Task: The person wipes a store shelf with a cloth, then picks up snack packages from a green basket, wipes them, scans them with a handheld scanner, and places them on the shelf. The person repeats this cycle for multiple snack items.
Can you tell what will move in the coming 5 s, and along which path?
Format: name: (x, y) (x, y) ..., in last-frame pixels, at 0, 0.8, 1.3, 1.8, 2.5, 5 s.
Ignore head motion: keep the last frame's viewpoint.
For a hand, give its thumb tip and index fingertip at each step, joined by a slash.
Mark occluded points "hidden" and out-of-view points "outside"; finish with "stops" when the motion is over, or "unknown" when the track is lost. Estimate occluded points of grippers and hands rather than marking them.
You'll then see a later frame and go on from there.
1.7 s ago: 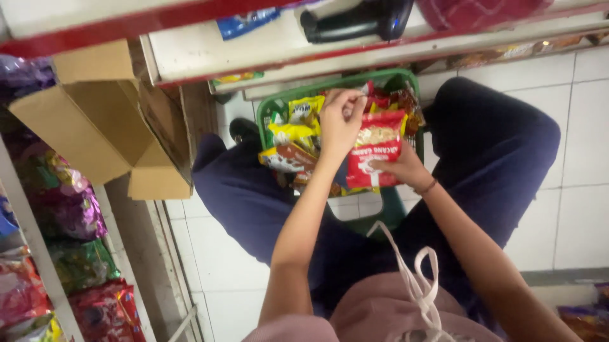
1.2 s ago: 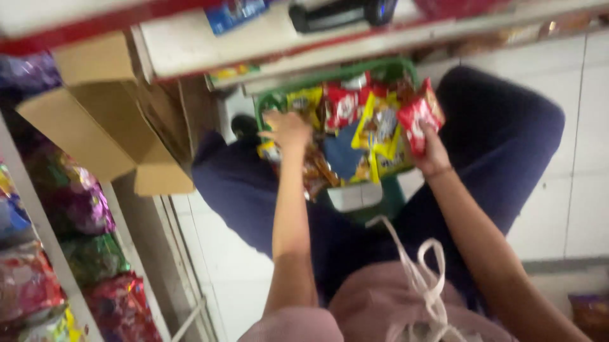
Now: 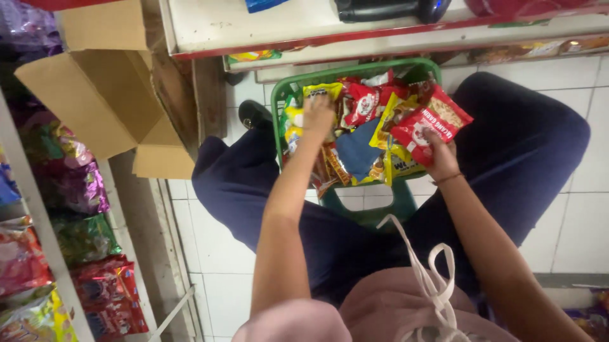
red peanut snack packet: (431, 124) (388, 143) (389, 115) stops
black handheld barcode scanner: (395, 9) outside (386, 82) outside outside hidden
red checked cloth: (528, 7) (528, 7) (528, 7) outside outside hidden
left hand: (329, 112)/(330, 104) (407, 16)/outside (365, 131)/(368, 52) (212, 16)/outside (542, 18)/outside (334, 134)/(328, 118)
right hand: (426, 131)/(429, 122) (390, 151)/(404, 124) (434, 109)/(450, 91) outside (572, 122)/outside unknown

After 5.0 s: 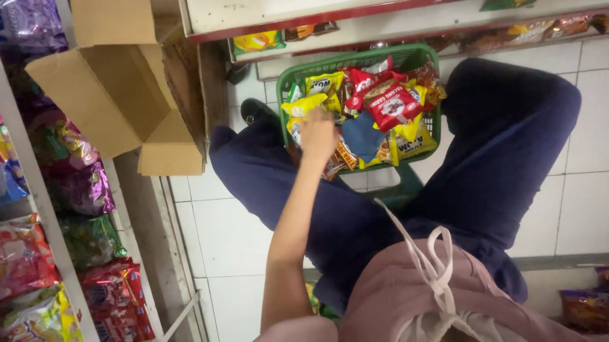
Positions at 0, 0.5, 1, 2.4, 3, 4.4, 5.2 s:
blue cloth: (362, 136) (374, 141) (267, 111) (179, 39) (218, 18) (351, 16) (245, 7)
left hand: (335, 132)/(329, 117) (365, 143)/(363, 137) (225, 116)/(250, 83) (213, 23)/(186, 7) (251, 15)/(235, 10) (354, 57)/(372, 35) (244, 17)/(228, 13)

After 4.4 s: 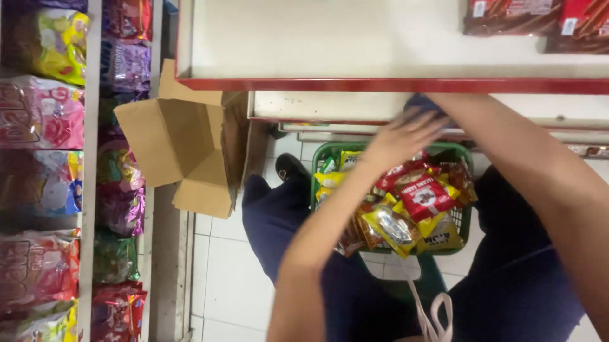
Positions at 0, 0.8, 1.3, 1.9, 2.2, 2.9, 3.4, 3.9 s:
blue cloth: (425, 109) (327, 86) (333, 83) (522, 107) (551, 109) outside (439, 118) (410, 106)
left hand: (418, 140)/(441, 126) (324, 91)/(310, 84) (356, 85)/(332, 76) (560, 122)/(539, 107) (583, 124)/(568, 108) (601, 152)/outside (412, 142)/(439, 127) (409, 136)/(441, 116)

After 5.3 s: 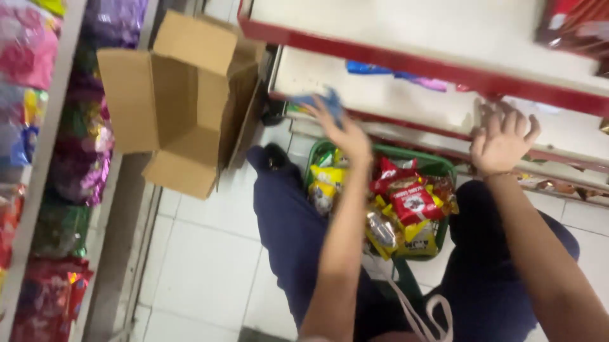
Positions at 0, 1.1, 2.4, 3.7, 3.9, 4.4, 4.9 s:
blue cloth: (321, 104) outside (403, 169) (406, 194) (402, 207) stops
left hand: (341, 110)/(316, 92) (427, 102)/(412, 73) (396, 177)/(397, 159) (420, 221)/(427, 205) (465, 245)/(478, 223) outside outside/(605, 296)
right hand: (483, 130)/(490, 113) outside (413, 191)/(410, 179) unknown

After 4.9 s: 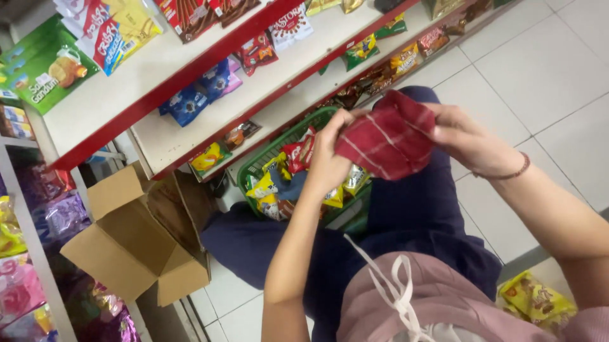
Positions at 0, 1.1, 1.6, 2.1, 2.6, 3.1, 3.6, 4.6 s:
black handheld barcode scanner: (388, 4) hidden hidden outside outside outside stops
red checked cloth: (388, 136) (419, 183) (406, 146) (259, 107) (335, 55) (356, 42) (290, 93) (214, 151)
left hand: (370, 133)/(359, 128) (404, 220)/(411, 207) (401, 176)/(414, 151) (288, 110)/(273, 91) (359, 67)/(349, 39) (380, 57)/(375, 27) (314, 107)/(308, 76) (243, 156)/(225, 138)
right hand: (430, 136)/(404, 121) (444, 215)/(439, 206) (423, 106)/(425, 99) (408, 22)/(402, 1) (403, 10)/outside (392, 15)/outside (303, 65)/(298, 51) (301, 78)/(290, 65)

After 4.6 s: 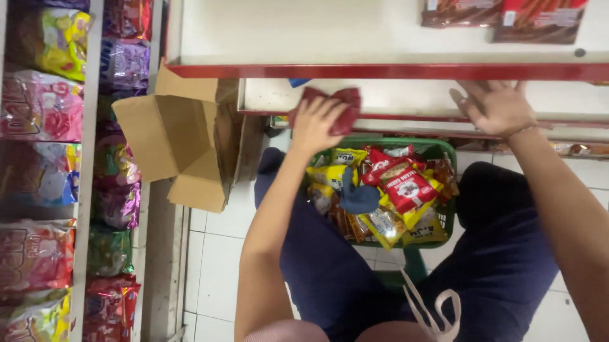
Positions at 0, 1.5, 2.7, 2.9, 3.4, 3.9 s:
red checked cloth: (325, 110) (269, 103) (347, 109) (315, 104) (311, 113) (376, 105)
left hand: (343, 133)/(343, 105) (295, 108)/(285, 87) (364, 118)/(356, 103) (337, 118)/(331, 103) (328, 130)/(318, 107) (401, 126)/(390, 99)
right hand: (461, 103)/(460, 79) (348, 98)/(352, 86) (400, 117)/(388, 87) (403, 116)/(393, 84) (406, 116)/(395, 85) (427, 129)/(423, 89)

